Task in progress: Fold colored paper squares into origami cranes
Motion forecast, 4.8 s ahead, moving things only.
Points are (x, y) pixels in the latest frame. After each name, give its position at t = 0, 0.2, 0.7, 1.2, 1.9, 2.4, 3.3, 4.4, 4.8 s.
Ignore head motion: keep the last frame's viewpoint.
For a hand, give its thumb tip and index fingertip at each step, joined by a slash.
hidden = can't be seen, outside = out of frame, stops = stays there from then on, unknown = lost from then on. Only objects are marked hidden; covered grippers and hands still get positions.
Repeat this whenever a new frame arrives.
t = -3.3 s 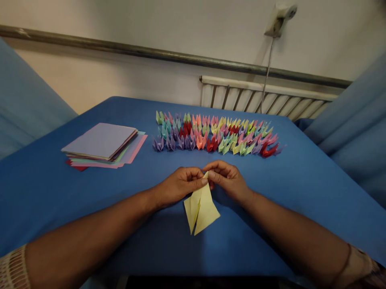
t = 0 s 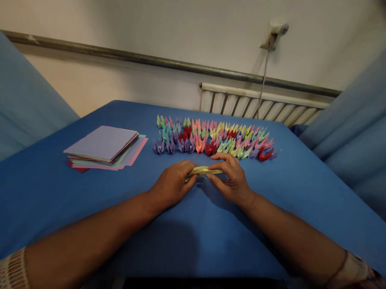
pale yellow folded origami paper: (203, 171) (203, 173) (202, 174) (201, 179) (203, 180) (204, 178) (203, 179) (203, 181) (201, 175)
left hand: (196, 176)/(196, 178) (197, 178)/(198, 179) (196, 180)/(198, 181) (205, 182)/(200, 184) (204, 183)/(202, 186) (201, 183)/(202, 184) (197, 189)/(200, 183) (201, 184)/(212, 165) (202, 177)/(203, 178)
right hand: (210, 175)/(210, 169) (208, 177)/(208, 174) (206, 180)/(209, 178) (207, 178)/(210, 178) (204, 181)/(207, 179) (205, 180)/(206, 175) (208, 191)/(208, 185) (211, 181)/(211, 178) (210, 174)/(218, 153)

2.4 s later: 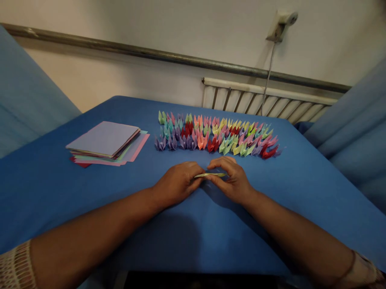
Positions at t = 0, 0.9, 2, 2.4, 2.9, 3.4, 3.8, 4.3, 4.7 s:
pale yellow folded origami paper: (206, 175) (204, 176) (205, 178) (203, 172) (200, 163) (200, 163) (203, 161) (206, 173) (206, 171)
left hand: (203, 180)/(204, 181) (199, 186)/(201, 180) (202, 181)/(213, 162) (204, 174)/(205, 175) (202, 166)/(202, 161) (200, 161)/(203, 165) (197, 163)/(189, 137) (200, 181)/(204, 179) (201, 175)/(201, 179)
right hand: (207, 177)/(207, 172) (209, 188)/(210, 182) (212, 178)/(213, 175) (212, 170)/(220, 150) (205, 167)/(207, 167) (206, 167)/(210, 167) (208, 165)/(213, 165) (212, 181)/(210, 174) (213, 176)/(215, 179)

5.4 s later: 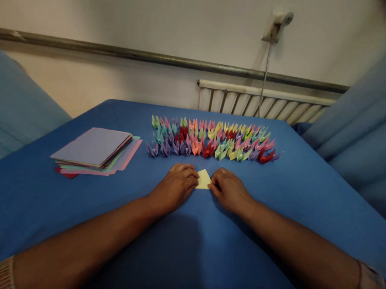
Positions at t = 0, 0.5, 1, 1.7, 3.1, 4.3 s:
pale yellow folded origami paper: (203, 180) (200, 179) (200, 182) (196, 181) stops
left hand: (198, 186)/(199, 188) (199, 181)/(203, 168) (197, 178)/(204, 174) (190, 176)/(189, 175) (191, 183)/(190, 180) (193, 186)/(189, 179)
right hand: (212, 185)/(213, 187) (205, 182)/(207, 175) (207, 182)/(206, 183) (204, 189)/(197, 185) stops

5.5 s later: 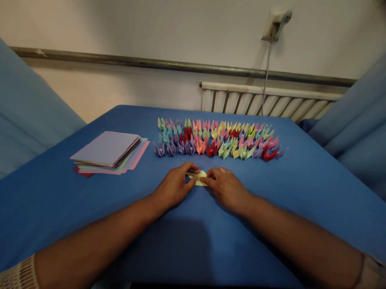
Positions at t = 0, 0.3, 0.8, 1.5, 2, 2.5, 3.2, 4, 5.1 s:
pale yellow folded origami paper: (200, 178) (202, 178) (197, 176) (197, 177) (203, 178) (200, 178) (204, 164) (208, 168) (205, 169)
left hand: (197, 179)/(200, 171) (201, 181)/(204, 173) (202, 201)/(206, 188) (203, 206)/(201, 197) (202, 191)/(204, 182) (196, 183)/(198, 175) (207, 162)/(207, 164) (208, 168)/(206, 163) (204, 163)/(202, 166)
right hand: (209, 186)/(199, 181) (209, 185)/(200, 182) (211, 184)/(202, 176) (213, 188)/(204, 178) (210, 179)/(209, 175) (204, 184)/(209, 181) (211, 168)/(216, 169) (218, 162)/(218, 169) (211, 172)/(208, 170)

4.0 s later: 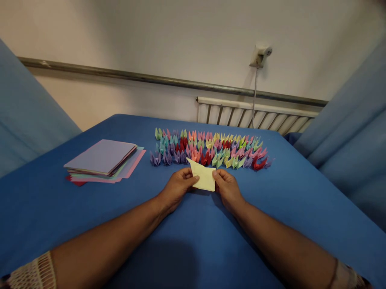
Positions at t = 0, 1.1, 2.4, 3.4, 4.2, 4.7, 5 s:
pale yellow folded origami paper: (203, 177) (200, 178) (204, 186) (198, 182) (198, 192) stops
left hand: (203, 177)/(202, 172) (199, 172)/(198, 175) (203, 176)/(204, 182) (203, 176)/(201, 178) (202, 175)/(199, 185) (206, 180)/(202, 183) (206, 180)/(202, 183)
right hand: (212, 172)/(213, 178) (206, 181)/(204, 179) (208, 180)/(206, 179) (206, 178)/(207, 177) (201, 192)/(206, 197) (200, 193)/(201, 197) (199, 192)/(202, 199)

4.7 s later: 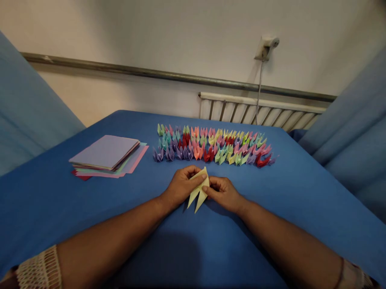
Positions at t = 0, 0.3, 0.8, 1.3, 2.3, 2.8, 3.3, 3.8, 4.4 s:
pale yellow folded origami paper: (200, 188) (200, 188) (206, 178) stops
left hand: (208, 176)/(204, 179) (208, 175)/(204, 179) (209, 181)/(205, 173) (202, 166)/(207, 175) (208, 175)/(204, 175) stops
right hand: (202, 188)/(203, 193) (202, 187)/(204, 195) (211, 172)/(212, 182) (211, 171)/(211, 177) (215, 168)/(215, 175) (218, 167)/(215, 174) (214, 168)/(216, 179) (219, 166)/(217, 170) (221, 166)/(218, 171)

